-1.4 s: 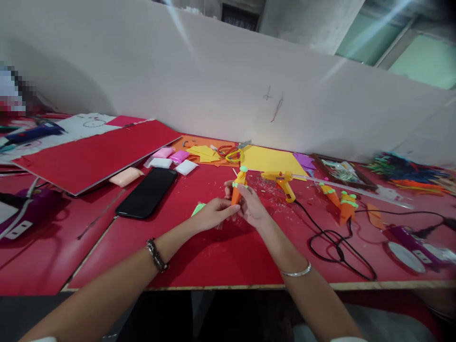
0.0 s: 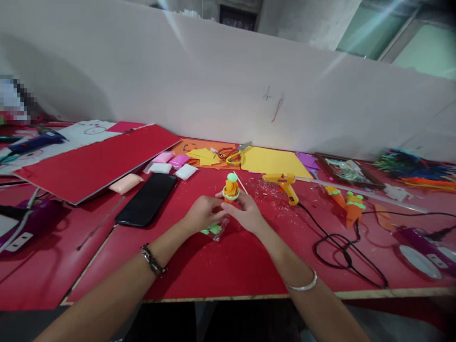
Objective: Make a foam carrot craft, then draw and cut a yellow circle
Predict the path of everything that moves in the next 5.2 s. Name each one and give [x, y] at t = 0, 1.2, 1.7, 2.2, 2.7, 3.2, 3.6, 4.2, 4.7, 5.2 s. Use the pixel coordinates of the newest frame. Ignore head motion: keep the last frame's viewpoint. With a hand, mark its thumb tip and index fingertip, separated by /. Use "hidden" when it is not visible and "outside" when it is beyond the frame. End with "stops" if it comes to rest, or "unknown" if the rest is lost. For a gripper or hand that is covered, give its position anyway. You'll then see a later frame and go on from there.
orange foam carrot craft: [231, 191] [284, 222] [342, 204] [340, 204] stops
yellow hot glue gun: [284, 182] [284, 182] [284, 182] [284, 182] [285, 182] [312, 192] [297, 185] stops
left hand: [228, 211]/[221, 216] [234, 216]/[230, 225] [233, 218]/[233, 224] stops
right hand: [223, 204]/[218, 197] [287, 241]/[293, 240] [334, 216]/[336, 215] unknown

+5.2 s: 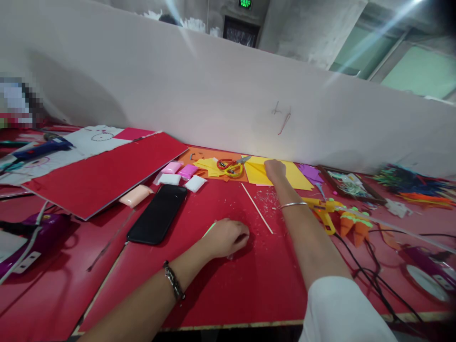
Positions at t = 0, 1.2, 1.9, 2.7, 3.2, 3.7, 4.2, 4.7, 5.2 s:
yellow paper sheet: [281, 174] [275, 172] [276, 172] [286, 161] [292, 155] [285, 93] [241, 182] [228, 183] [233, 174]
bag of green clay: [210, 230] [210, 230] [210, 230] [210, 230] [210, 230] [210, 230] [210, 230] [210, 230] [240, 258]
yellow-handled scissors: [236, 169] [236, 169] [236, 169] [241, 165] [243, 158] [242, 164] stops
left hand: [247, 238]/[245, 240] [247, 237]/[246, 240] [248, 239]/[248, 241] [238, 171]/[237, 174] [245, 164]/[241, 161] [250, 156]/[241, 134] [214, 201]/[210, 150] [193, 204]/[192, 195] [189, 206]/[185, 201]
right hand: [270, 167]/[267, 168] [289, 174]/[290, 170] [296, 169]/[295, 168] unknown

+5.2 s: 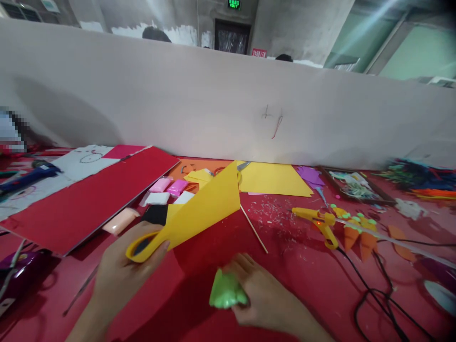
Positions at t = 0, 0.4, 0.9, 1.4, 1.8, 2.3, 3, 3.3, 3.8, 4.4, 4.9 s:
yellow paper sheet: [203, 209] [223, 265] [212, 262] [211, 254] [213, 253] [213, 252] [225, 259] [224, 259] [227, 264] [227, 273] [228, 259]
bag of green clay: [228, 290] [291, 256] [169, 199] stops
black and white pen: hidden hidden hidden hidden hidden hidden [200, 144] [243, 208] [241, 198] [251, 169] [244, 171]
thin wooden stick: [254, 229] [254, 229] [254, 229] [254, 229] [254, 229] [254, 229] [254, 229] [254, 229] [248, 211] [247, 195] [247, 189]
left hand: [163, 242]/[160, 235] [256, 334]/[271, 307] [247, 328]/[252, 287] [244, 324]/[252, 285] [233, 297]/[246, 283] [238, 301]/[248, 284] [243, 328]/[254, 289] [215, 305]/[237, 273] [197, 334]/[213, 286] outside/[211, 297] outside/[224, 286]
right hand: [237, 307]/[224, 281] [313, 274]/[284, 236] [172, 208]/[174, 195] [204, 179]/[206, 173] [205, 176]/[209, 172] [204, 179]/[206, 175] [200, 147]/[195, 151] [243, 214]/[246, 215] [243, 204]/[246, 201] [250, 174]/[250, 176] [244, 177]/[234, 182]

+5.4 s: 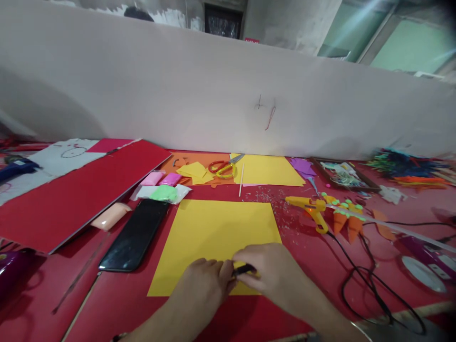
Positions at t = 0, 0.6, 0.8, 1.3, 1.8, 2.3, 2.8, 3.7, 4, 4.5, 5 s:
black and white pen: [244, 270] [278, 292] [315, 267] [243, 270] [232, 267] [278, 242] [230, 216] [226, 207] [224, 209] [219, 218] [219, 235]
left hand: [225, 273]/[223, 278] [208, 306]/[205, 306] [193, 282]/[193, 294] [224, 285]/[220, 291] [229, 273]/[218, 299] [183, 267]/[191, 229] [185, 253]/[192, 218] [177, 254]/[186, 216] stops
right hand: [241, 278]/[237, 272] [250, 276]/[247, 279] [282, 236]/[275, 235] [239, 248]/[247, 249] [223, 251]/[235, 251] [250, 228]/[246, 236] [210, 215]/[209, 215] [209, 201]/[213, 208] [208, 203]/[211, 211] [201, 214]/[204, 221] [198, 232]/[203, 241]

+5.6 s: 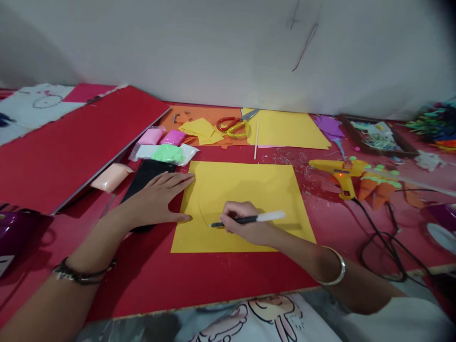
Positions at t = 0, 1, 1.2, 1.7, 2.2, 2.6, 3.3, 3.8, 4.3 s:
black and white pen: [248, 219] [284, 238] [290, 238] [306, 237] [326, 227] [329, 221] [256, 163] [233, 160] [229, 170]
right hand: [221, 218]/[227, 226] [254, 234]/[259, 241] [259, 234]/[264, 243] [274, 231]/[279, 240] [290, 218]/[295, 227] [296, 211]/[301, 220] [229, 158]/[234, 166] [213, 159]/[219, 169] [207, 170]/[214, 178]

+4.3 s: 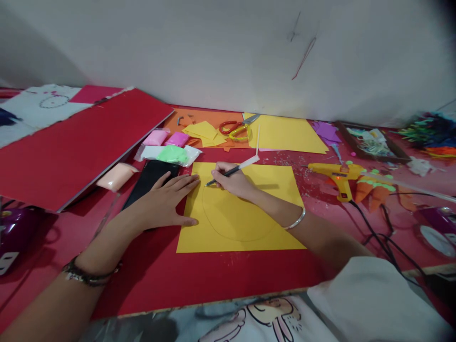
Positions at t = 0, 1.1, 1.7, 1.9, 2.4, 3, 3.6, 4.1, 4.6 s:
black and white pen: [232, 171] [257, 160] [272, 164] [277, 165] [288, 171] [296, 179] [307, 186] [314, 195] [321, 205]
right hand: [212, 171]/[218, 179] [237, 156]/[242, 165] [253, 157]/[257, 166] [257, 159]/[261, 167] [267, 161]/[271, 171] [276, 168]/[279, 177] [283, 173]/[287, 184] [290, 180]/[293, 191] [294, 190]/[298, 200]

